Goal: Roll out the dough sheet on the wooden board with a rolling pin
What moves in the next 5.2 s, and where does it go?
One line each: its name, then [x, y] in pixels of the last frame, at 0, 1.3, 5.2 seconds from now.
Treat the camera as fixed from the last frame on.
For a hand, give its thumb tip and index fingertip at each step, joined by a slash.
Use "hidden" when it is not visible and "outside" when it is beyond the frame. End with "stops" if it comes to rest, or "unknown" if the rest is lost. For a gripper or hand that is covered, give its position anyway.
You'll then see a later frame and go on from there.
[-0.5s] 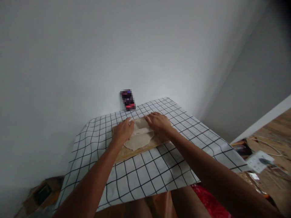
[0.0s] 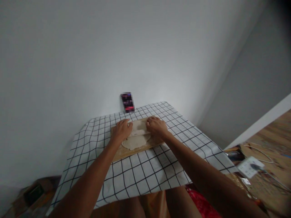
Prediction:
wooden rolling pin: [140, 133] [136, 127] [135, 141]
right hand: [148, 122]/[148, 123] [141, 114]/[145, 118] [138, 136]/[138, 132]

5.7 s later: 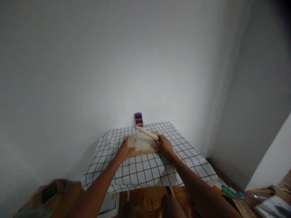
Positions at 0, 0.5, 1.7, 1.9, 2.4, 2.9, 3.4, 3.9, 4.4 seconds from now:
wooden rolling pin: [148, 133] [164, 125] [165, 126] [164, 126] [159, 128] [147, 144] [149, 140] stops
left hand: [135, 147]/[131, 137] [152, 143]/[148, 137] [147, 135]/[143, 132] [149, 138]/[146, 133] [148, 151]/[151, 143] [140, 139]/[141, 135] [141, 136]/[141, 133] [142, 140]/[143, 135] [141, 138]/[141, 134]
right hand: [155, 140]/[157, 139] [164, 132]/[164, 138] [164, 133]/[165, 139] [163, 133]/[164, 139] [160, 135]/[164, 142] [151, 147]/[157, 147] [153, 132]/[154, 135] [155, 139]/[153, 140] [154, 136]/[153, 137]

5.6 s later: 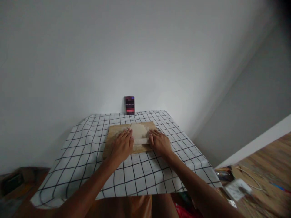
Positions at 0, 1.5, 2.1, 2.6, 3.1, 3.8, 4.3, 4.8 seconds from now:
wooden rolling pin: [141, 141] [139, 136] [138, 133] [139, 141] [136, 129] [135, 128] [136, 134] [138, 129]
left hand: [132, 139]/[133, 132] [132, 133]/[130, 127] [130, 128]/[129, 125] [133, 139]/[133, 131] [131, 121]/[128, 126] [130, 119]/[126, 123] [128, 128]/[128, 125] [112, 134]/[117, 131]
right hand: [150, 136]/[147, 134] [144, 126]/[143, 126] [143, 123]/[143, 125] [147, 138]/[147, 132] [140, 115]/[142, 119] [140, 118]/[142, 121] [144, 128]/[144, 128] [147, 133]/[150, 134]

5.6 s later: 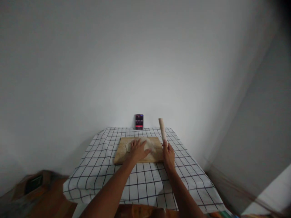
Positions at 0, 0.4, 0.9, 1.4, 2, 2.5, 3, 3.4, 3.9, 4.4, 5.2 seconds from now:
wooden rolling pin: [163, 133] [162, 133] [162, 133] [162, 132] [152, 135] [143, 151] [143, 146] [147, 155] [143, 146] [140, 143] [145, 153]
left hand: [150, 150]/[146, 142] [146, 157]/[150, 149] [136, 148]/[142, 146] [147, 141]/[148, 140] [130, 134]/[133, 132] [135, 145]/[137, 139] [135, 140]/[135, 139] [139, 156]/[141, 147] [138, 142]/[137, 140] [135, 135]/[133, 137] [138, 158]/[142, 145]
right hand: [165, 141]/[162, 148] [165, 141]/[162, 147] [166, 141]/[162, 147] [165, 141]/[162, 147] [157, 143]/[159, 150] [150, 145]/[153, 148] [150, 138]/[149, 138] [156, 152]/[154, 147] [149, 137]/[149, 139] [147, 133]/[148, 135] [155, 151]/[154, 145]

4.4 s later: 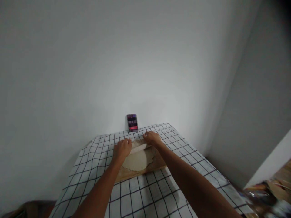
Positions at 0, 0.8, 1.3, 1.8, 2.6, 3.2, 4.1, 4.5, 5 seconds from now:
wooden rolling pin: [138, 148] [146, 161] [144, 152] [143, 145] [144, 152] [141, 163] [153, 147] stops
left hand: [130, 140]/[128, 143] [139, 171]/[141, 153] [138, 149]/[137, 146] [135, 136]/[134, 138] [136, 150]/[137, 147] [122, 172]/[122, 159] [126, 176]/[129, 168] [127, 176]/[129, 170] [129, 177]/[130, 168]
right hand: [144, 135]/[146, 136] [157, 157]/[155, 149] [150, 143]/[150, 143] [149, 134]/[150, 137] [152, 148]/[151, 151] [153, 165]/[154, 160] [164, 159]/[166, 169] stops

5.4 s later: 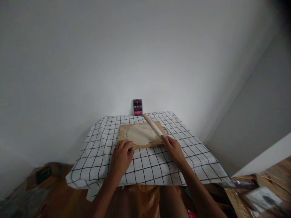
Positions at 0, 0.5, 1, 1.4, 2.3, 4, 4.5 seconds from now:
wooden rolling pin: [154, 127] [154, 127] [154, 127] [150, 131] [136, 143] [140, 146] [145, 130]
left hand: [133, 148]/[134, 143] [133, 149]/[134, 141] [133, 149]/[134, 142] [127, 144]/[129, 142] [138, 127]/[141, 126] [133, 133]/[135, 128] [141, 126]/[139, 122]
right hand: [163, 136]/[165, 146] [163, 136]/[164, 146] [163, 136]/[165, 146] [156, 142]/[160, 147] [140, 151]/[142, 152] [145, 150]/[149, 153] [151, 122]/[152, 124]

